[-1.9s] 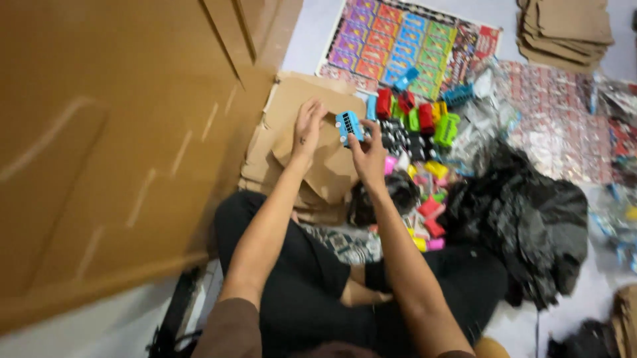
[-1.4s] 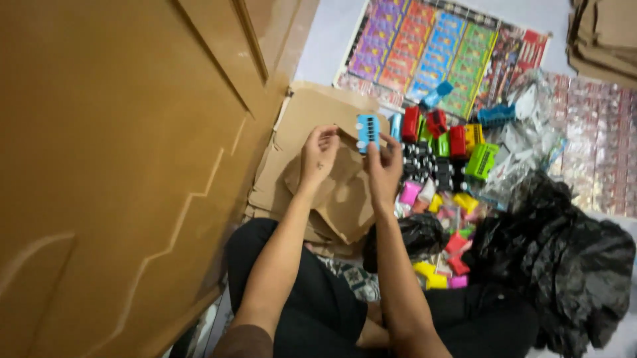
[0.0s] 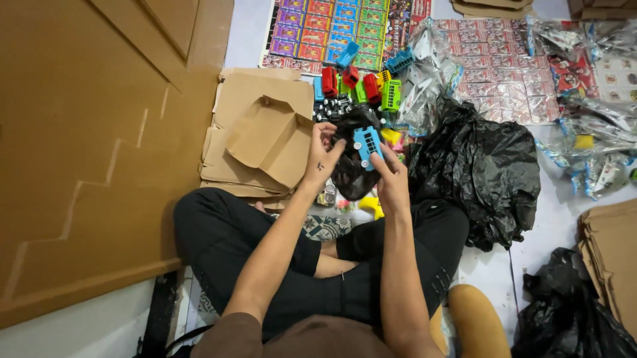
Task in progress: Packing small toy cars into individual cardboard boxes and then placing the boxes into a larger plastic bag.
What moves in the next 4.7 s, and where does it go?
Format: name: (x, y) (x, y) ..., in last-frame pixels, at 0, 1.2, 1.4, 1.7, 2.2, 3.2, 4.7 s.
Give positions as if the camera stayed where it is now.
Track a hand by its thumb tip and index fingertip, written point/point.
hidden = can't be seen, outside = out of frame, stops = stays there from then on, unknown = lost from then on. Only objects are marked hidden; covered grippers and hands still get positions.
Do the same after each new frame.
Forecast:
blue toy bus: (368, 147) (332, 132) (297, 109) (321, 141) (357, 147) hidden hidden
small black plastic bag: (352, 156) (318, 134) (286, 124) (301, 136) (343, 145) (374, 183) (328, 150)
left hand: (346, 141)/(336, 128) (300, 119)/(281, 118) (278, 115)/(258, 119) (288, 124)/(296, 124) (326, 145)/(327, 151) (342, 174)/(343, 138) (298, 148)/(310, 143)
right hand: (372, 155)/(377, 144) (333, 137)/(340, 127) (297, 114)/(306, 105) (329, 139)/(327, 138) (349, 158)/(363, 141) (359, 158)/(367, 150) (420, 146)/(423, 135)

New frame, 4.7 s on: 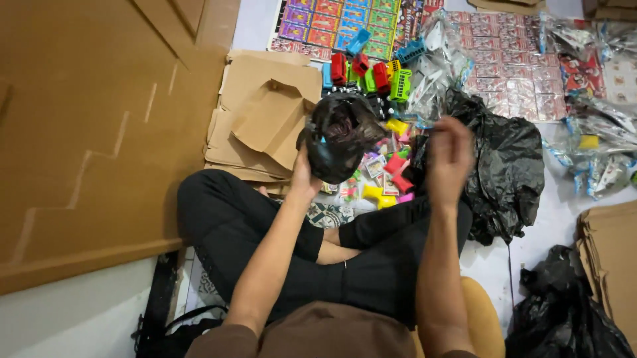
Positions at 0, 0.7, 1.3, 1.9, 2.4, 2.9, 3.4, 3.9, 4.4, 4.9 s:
small black plastic bag: (338, 136) (360, 166) (342, 123) (323, 87) (342, 108) (349, 106) (337, 124) (299, 113) (342, 128) (358, 132)
left hand: (306, 134)/(318, 130) (345, 145)/(339, 131) (294, 130)/(301, 130) (275, 112)/(293, 105) (297, 129)/(305, 124) (298, 125)/(298, 124) (326, 132)/(320, 132) (315, 137)/(310, 134) (289, 127)/(300, 134) (354, 141)/(358, 138)
right hand: (433, 134)/(437, 123) (388, 156)/(372, 109) (386, 181)/(406, 135) (364, 130)/(371, 112) (345, 148)/(351, 135) (374, 142)/(378, 132) (366, 135)/(366, 127) (332, 142)/(336, 129) (377, 146)/(390, 135) (388, 155)/(393, 152)

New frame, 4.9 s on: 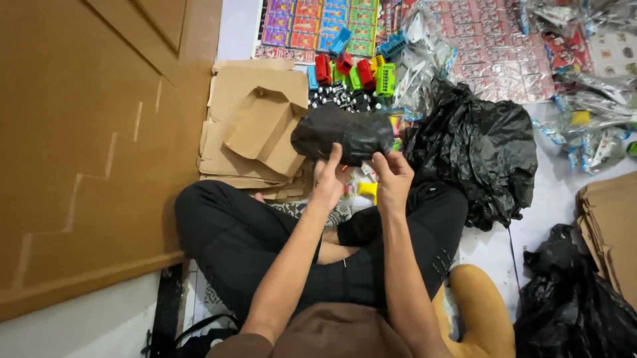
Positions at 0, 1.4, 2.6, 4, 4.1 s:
small black plastic bag: (343, 134) (369, 176) (348, 126) (353, 128) (350, 136)
left hand: (339, 143)/(344, 140) (328, 158)/(328, 146) (345, 157)/(330, 147) (343, 163)/(327, 142) (324, 149)/(324, 147)
right hand: (376, 155)/(380, 152) (389, 158)/(400, 131) (345, 163)/(381, 136) (360, 159)/(384, 138) (364, 158)/(383, 140)

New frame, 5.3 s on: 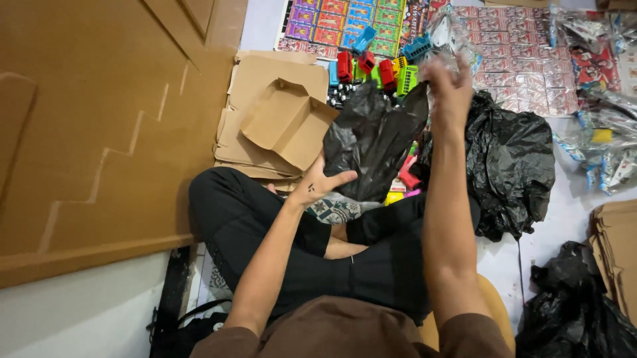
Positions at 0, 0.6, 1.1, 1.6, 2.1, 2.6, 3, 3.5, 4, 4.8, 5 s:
small black plastic bag: (370, 139) (336, 123) (326, 117) (332, 113) (346, 137) (348, 132) (350, 128) (369, 163) (371, 158) (372, 144) (370, 139)
left hand: (352, 175)/(345, 142) (347, 142)/(329, 135) (333, 138)/(319, 128) (321, 124)/(322, 124) (310, 105)/(318, 100) (338, 101)/(337, 101) (286, 69)/(293, 47) (371, 150)/(373, 138) (327, 144)/(341, 132) (353, 149)/(357, 134) (353, 148)/(353, 144)
right hand: (430, 64)/(459, 52) (425, 109)/(441, 97) (377, 145)/(387, 138) (350, 156)/(360, 138) (373, 173)/(381, 141) (359, 174)/(369, 151) (373, 169)/(373, 147) (384, 164)/(388, 143) (400, 152)/(384, 152) (398, 150)/(389, 136) (395, 150)/(388, 143)

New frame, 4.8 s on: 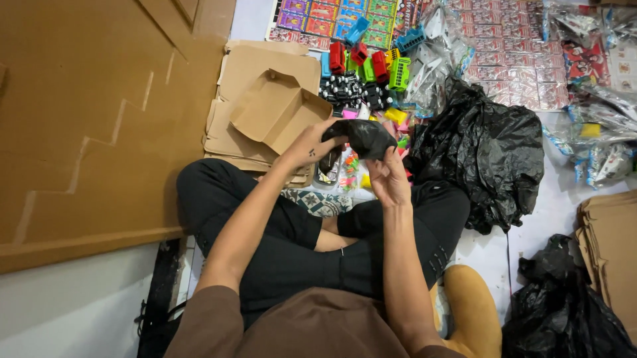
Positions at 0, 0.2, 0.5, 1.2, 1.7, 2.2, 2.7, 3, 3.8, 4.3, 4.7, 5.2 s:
small black plastic bag: (365, 137) (364, 132) (359, 131) (351, 143) (352, 138) (349, 138) (354, 139) (348, 136) (348, 142) stops
left hand: (346, 142)/(350, 127) (346, 141)/(346, 136) (352, 147)/(350, 136) (332, 135)/(346, 116) (353, 163)/(347, 138) (350, 155)/(351, 159) (343, 149)/(345, 156) (341, 144)/(344, 149) (346, 145)/(340, 123) (350, 148)/(344, 133) (349, 158)/(341, 141) (346, 160)/(337, 150)
right hand: (391, 143)/(383, 129) (388, 143)/(381, 136) (376, 132)/(375, 129) (369, 132)/(364, 138) (362, 139)/(360, 137) (361, 139)/(362, 133) (353, 144)/(370, 130) (347, 145)/(358, 133) (360, 143)/(361, 137) (356, 150)/(361, 138) (356, 148)/(370, 132) (358, 146)/(366, 138)

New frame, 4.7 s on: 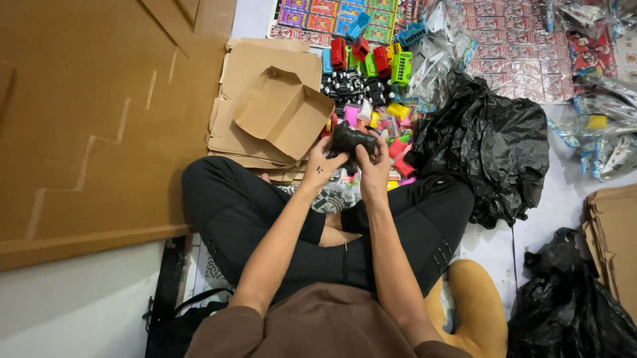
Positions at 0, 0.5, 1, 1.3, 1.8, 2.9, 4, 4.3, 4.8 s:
small black plastic bag: (351, 140) (351, 143) (356, 137) (348, 141) (347, 141) (370, 138) (322, 147) (314, 145) (260, 115)
open brown cardboard clamshell box: (284, 112) (284, 112) (284, 112) (284, 112) (284, 112) (283, 110) (353, 129) (344, 126) (277, 81)
left hand: (350, 156)/(342, 139) (348, 158)/(339, 148) (343, 147)/(338, 143) (335, 135)/(326, 132) (337, 143)/(328, 135) (288, 137)/(276, 126) (323, 132)/(313, 122) (323, 129)/(304, 120) (260, 92)/(236, 93)
right hand: (358, 146)/(372, 130) (359, 144)/(368, 136) (358, 147)/(377, 130) (350, 152)/(367, 129) (355, 146)/(363, 138) (377, 144)/(380, 143) (325, 143)/(332, 137) (321, 151)/(323, 132) (357, 142)/(357, 133)

